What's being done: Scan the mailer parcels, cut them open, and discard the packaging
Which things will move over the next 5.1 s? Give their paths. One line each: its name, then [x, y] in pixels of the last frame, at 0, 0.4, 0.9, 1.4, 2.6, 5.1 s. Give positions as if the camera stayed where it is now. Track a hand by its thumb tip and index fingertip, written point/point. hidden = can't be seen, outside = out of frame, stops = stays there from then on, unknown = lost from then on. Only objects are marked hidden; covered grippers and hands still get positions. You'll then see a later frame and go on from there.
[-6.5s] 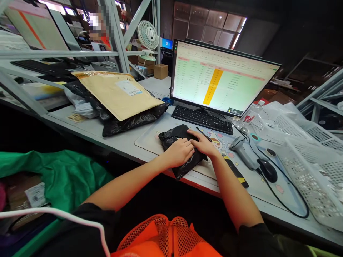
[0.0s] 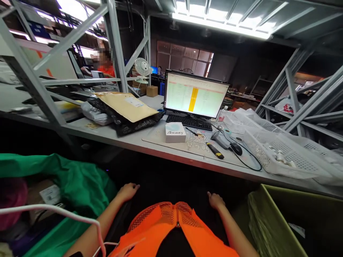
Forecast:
small white beauty box: [175, 131] [175, 131] [175, 131] [174, 132] [189, 131] outside
gray barcode scanner: [220, 139] [220, 139] [220, 139] [220, 139] [209, 142] [221, 139]
left hand: [139, 185]/[138, 190] [138, 184]/[138, 190] [159, 151]/[159, 153] [171, 140]/[168, 129] [180, 133]/[185, 134] unknown
right hand: [209, 192]/[211, 199] [209, 192]/[210, 198] [206, 194]/[207, 197] [204, 132]/[204, 133] [209, 144]/[207, 143] [325, 161]/outside

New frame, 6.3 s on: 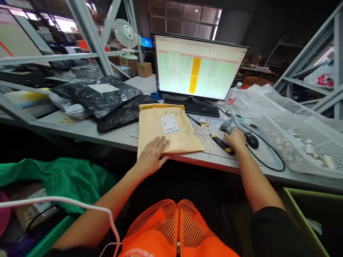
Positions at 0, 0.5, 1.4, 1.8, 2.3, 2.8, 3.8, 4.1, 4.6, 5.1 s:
gray barcode scanner: [228, 128] [221, 117] [226, 124] [231, 130] stops
yellow padded mailer: [166, 131] [164, 134] [164, 134] [164, 134] [164, 134] [165, 136] [178, 118] [186, 115] [189, 120] [163, 118]
black and yellow utility knife: [222, 144] [222, 144] [222, 144] hidden hidden hidden [264, 68] [267, 53] [203, 76] [229, 109]
left hand: [170, 155]/[170, 142] [188, 152]/[188, 145] [187, 155]/[189, 146] [186, 155]/[189, 146] [185, 155]/[189, 145] [187, 154]/[188, 145] [178, 62]/[169, 73] [143, 81]/[135, 77] [131, 37]/[143, 44] [63, 28]/[89, 46]
right hand: [225, 134]/[233, 130] [215, 126]/[222, 128] [223, 129]/[227, 128] [206, 116]/[210, 111] [197, 114]/[203, 108] [201, 124]/[203, 118] [240, 91]/[233, 88] [244, 67]/[243, 73] [196, 84]/[212, 94] [225, 112]/[229, 115]

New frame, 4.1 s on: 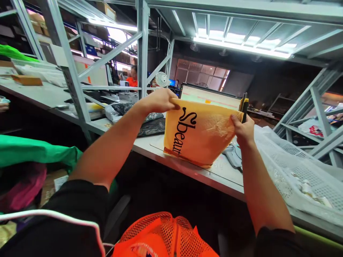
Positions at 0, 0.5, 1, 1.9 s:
yellow padded mailer: [198, 133] [201, 135] [184, 132] [198, 192]
black and yellow utility knife: [244, 109] [210, 114] [228, 137] [215, 160]
left hand: [182, 112]/[178, 110] [187, 99]/[188, 99] [166, 94]/[168, 98] unknown
right hand: [232, 113]/[234, 116] [207, 117]/[214, 122] [225, 138]/[229, 142] [215, 174]/[214, 173]

